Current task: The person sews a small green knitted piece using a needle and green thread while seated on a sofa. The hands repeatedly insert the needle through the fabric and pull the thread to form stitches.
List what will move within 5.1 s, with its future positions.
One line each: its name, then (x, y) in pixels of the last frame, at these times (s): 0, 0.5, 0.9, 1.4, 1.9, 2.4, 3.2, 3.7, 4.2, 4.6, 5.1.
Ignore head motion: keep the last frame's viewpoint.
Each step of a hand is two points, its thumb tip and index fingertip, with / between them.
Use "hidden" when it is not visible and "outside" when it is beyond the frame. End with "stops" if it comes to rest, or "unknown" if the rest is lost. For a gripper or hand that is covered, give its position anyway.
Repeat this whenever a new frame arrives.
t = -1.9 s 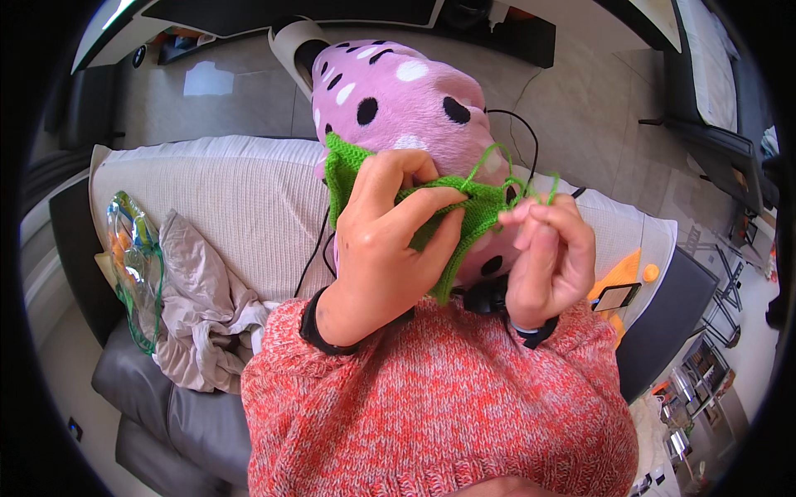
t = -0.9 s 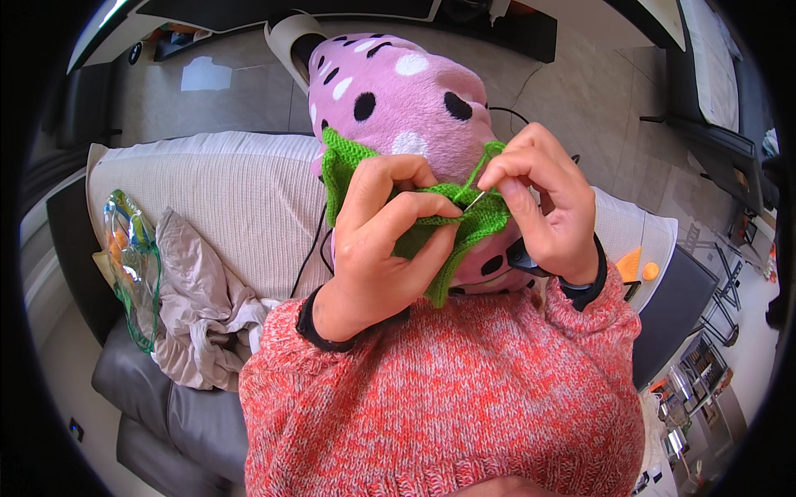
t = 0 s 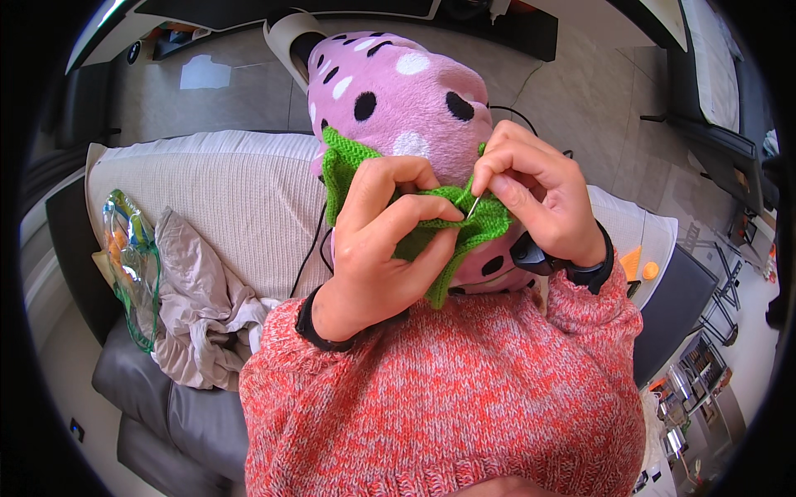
green knitted piece: (435, 225) (436, 227) (436, 230) (444, 224) (449, 228) (445, 222) (433, 221) (435, 227) (459, 222) stops
metal sewing needle: (474, 206) (475, 216) (472, 218) (473, 222) (469, 215) (461, 247) (750, 374) (757, 365) (678, 278) (519, 178) hidden
green yarn strand: (470, 184) hidden hidden hidden (467, 171) (491, 154) (607, 253) (607, 251) (506, 158) (506, 150) (506, 151)
left hand: (439, 228)/(448, 209) (443, 229)/(452, 211) (437, 237)/(453, 215) (449, 224)/(453, 208) (446, 232)/(456, 214) (448, 222)/(452, 205) (457, 211)/(454, 199) (460, 214)/(458, 206) (440, 204)/(449, 194) (453, 195)/(456, 182) (454, 189)/(454, 181)
right hand: (488, 182)/(482, 190) (484, 191)/(481, 202) (483, 189)/(477, 201) (482, 192)/(473, 206) (479, 199)/(475, 182) (476, 245)/(474, 213) (739, 368)/(739, 364) (752, 362)/(748, 363) (471, 223)/(482, 191) (491, 205)/(478, 190) (478, 207)/(482, 188)

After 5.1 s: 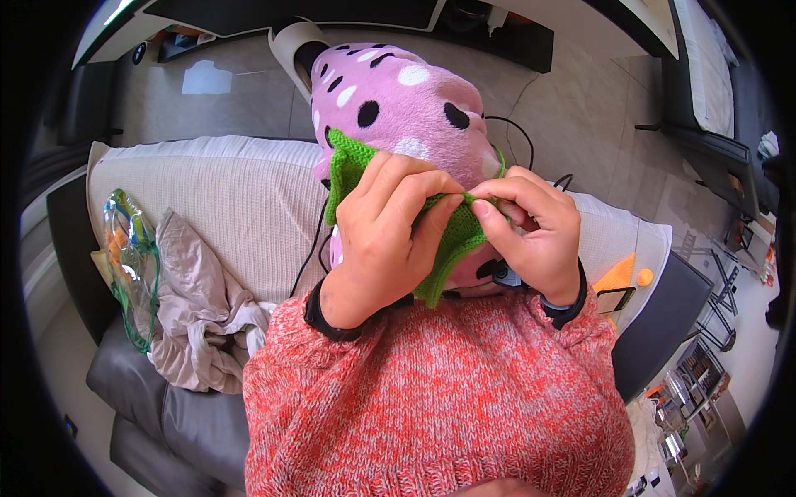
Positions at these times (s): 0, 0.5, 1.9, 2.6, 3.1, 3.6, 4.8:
green knitted piece: (458, 230) (454, 232) (449, 235) (448, 236) (446, 236) (445, 240) (443, 245)
metal sewing needle: hidden hidden hidden (478, 208) (472, 208) (462, 212) (433, 224)
green yarn strand: (500, 159) (499, 154) (495, 154) (512, 173) (507, 171) hidden (471, 149)
left hand: (451, 194)/(451, 186) (444, 204)/(455, 191) (440, 202)/(446, 190) (438, 204)/(444, 191) (443, 206)/(444, 192) (436, 208)/(440, 198) (439, 209)/(446, 195)
right hand: (473, 212)/(477, 193) (471, 198)/(462, 194) (479, 199)/(473, 191) (501, 211)/(499, 199) (498, 210)/(492, 197) (474, 197)/(469, 187) (471, 218)/(467, 192)

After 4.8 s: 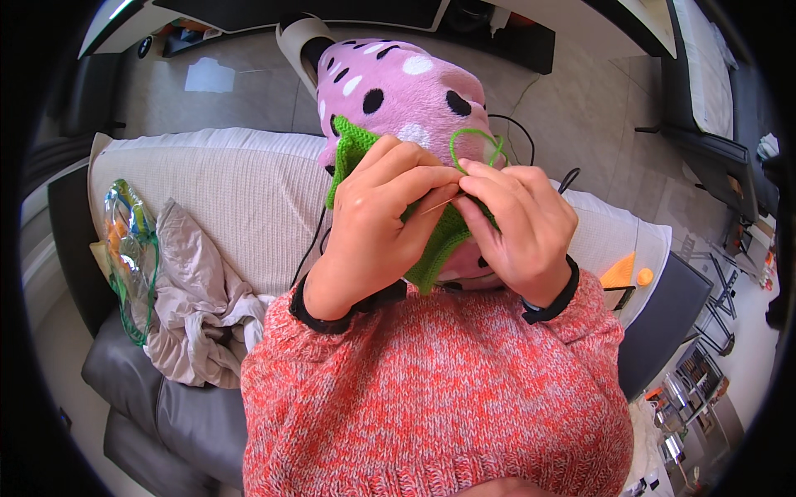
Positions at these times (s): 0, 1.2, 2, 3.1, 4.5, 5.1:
green knitted piece: (448, 227) (455, 220) (467, 216) (444, 209) stops
metal sewing needle: (438, 206) hidden (756, 223) (485, 196) (475, 208) hidden
green yarn strand: (475, 133) (595, 214) (602, 200) (501, 150) (481, 127) (486, 212)
left hand: (444, 192)/(451, 177) (441, 189)/(445, 178) (444, 205)/(456, 188) (450, 216)/(459, 193) (450, 212)/(460, 190) (451, 201)/(456, 184)
right hand: (475, 201)/(472, 174) (748, 272)/(751, 271) (747, 231)/(746, 221) (510, 187)/(504, 178) (488, 195)/(473, 165) (511, 275)/(533, 271)

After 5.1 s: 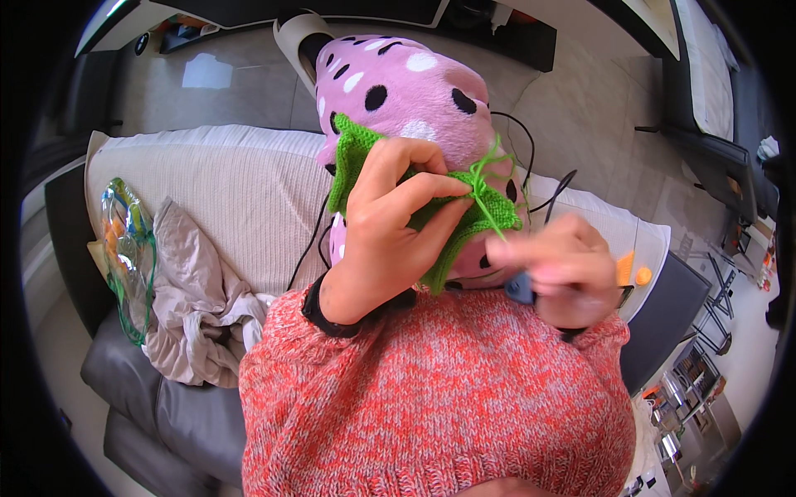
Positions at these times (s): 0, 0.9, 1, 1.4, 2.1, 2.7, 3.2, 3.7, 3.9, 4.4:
green knitted piece: (445, 205) (460, 222) (459, 221) (453, 218) (464, 219) (458, 220) (454, 222) (443, 229) (441, 233) (439, 235)
metal sewing needle: hidden hidden hidden hidden (725, 163) (492, 196) (482, 193) (468, 201) (464, 213) (434, 220)
green yarn strand: (490, 216) (601, 206) (581, 176) (558, 147) (594, 183) (492, 155) (487, 159) (484, 166) (482, 163) (474, 151)
left hand: (453, 203)/(459, 186) (447, 198)/(457, 186) (441, 191)/(456, 177) (442, 182)/(449, 169) (457, 189)/(466, 177) (449, 191)/(457, 173) (445, 193)/(452, 175) (443, 196)/(443, 189) stops
right hand: (514, 281)/(536, 277) (732, 263)/(736, 244) (682, 228)/(687, 203) (631, 181)/(636, 157) (719, 178)/(714, 159) (508, 207)/(512, 190) (505, 202)/(501, 187) (482, 197)/(479, 187) (474, 203)/(468, 196) (512, 205)/(524, 162)

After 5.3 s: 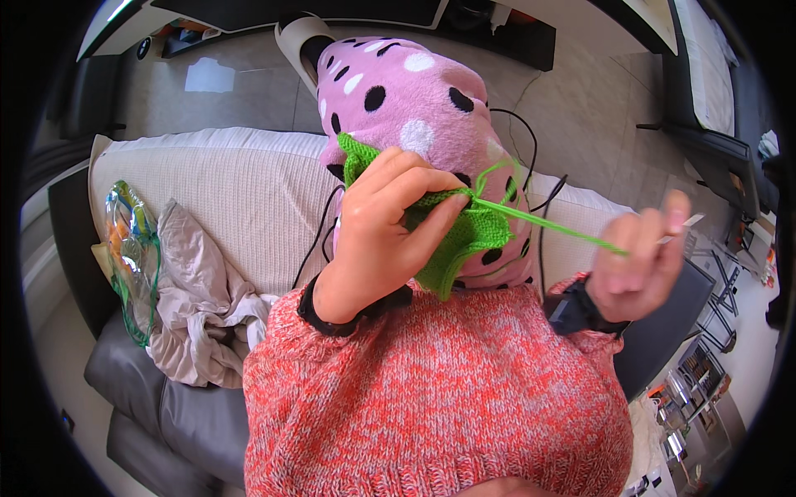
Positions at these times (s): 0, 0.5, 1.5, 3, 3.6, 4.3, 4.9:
green knitted piece: (458, 229) (469, 227) (469, 206) (451, 223) stops
metal sewing needle: (683, 226) (748, 253) hidden (488, 208) (486, 208) (482, 211) (688, 297)
green yarn strand: (547, 225) (597, 225) (483, 146) (484, 155) stops
left hand: (450, 201)/(451, 189) (458, 202)/(458, 194) (466, 212)/(460, 198) (454, 224)/(461, 206) stops
right hand: (677, 236)/(672, 224) (752, 273)/(753, 270) (493, 212)/(494, 186) (511, 198)/(509, 193) (497, 191)/(493, 194) (495, 197)/(489, 177) (486, 254)/(497, 248)

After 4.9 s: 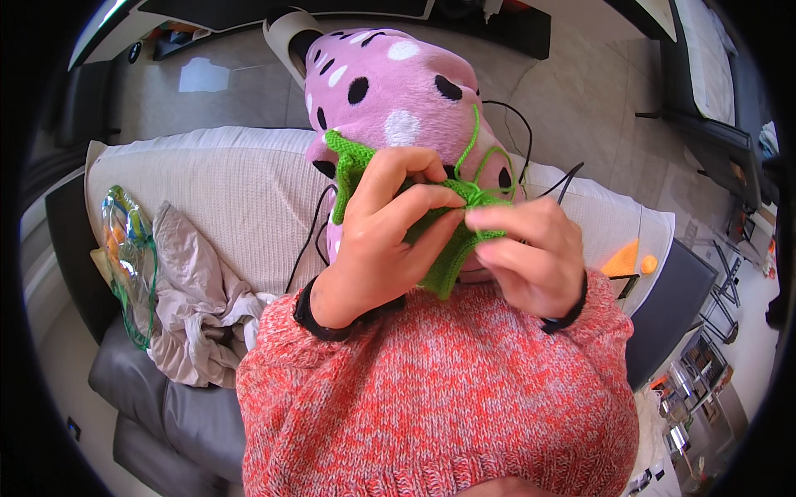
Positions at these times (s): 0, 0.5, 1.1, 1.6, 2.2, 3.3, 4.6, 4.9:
green knitted piece: (435, 214) (434, 218) (453, 220) (448, 220) (449, 222) (450, 223) (440, 227) (438, 227)
metal sewing needle: (693, 295) (767, 344) (497, 212) (473, 192) (475, 193) (473, 193) (473, 199) (473, 200)
green yarn strand: (471, 143) (599, 257) (529, 161) (507, 156) (509, 160) stops
left hand: (448, 217)/(449, 199) (446, 217)/(444, 205) (434, 196)/(446, 181) (436, 186)/(444, 167) (443, 187)/(442, 170) (444, 189)/(443, 175) (438, 197)/(448, 179) (439, 196)/(447, 182)
right hand: (478, 249)/(488, 243) (755, 338)/(751, 345) (518, 217)/(515, 201) (493, 200)/(490, 183) (497, 206)/(491, 187) (495, 204)/(488, 185) (500, 210)/(490, 195) (500, 212)/(490, 194)

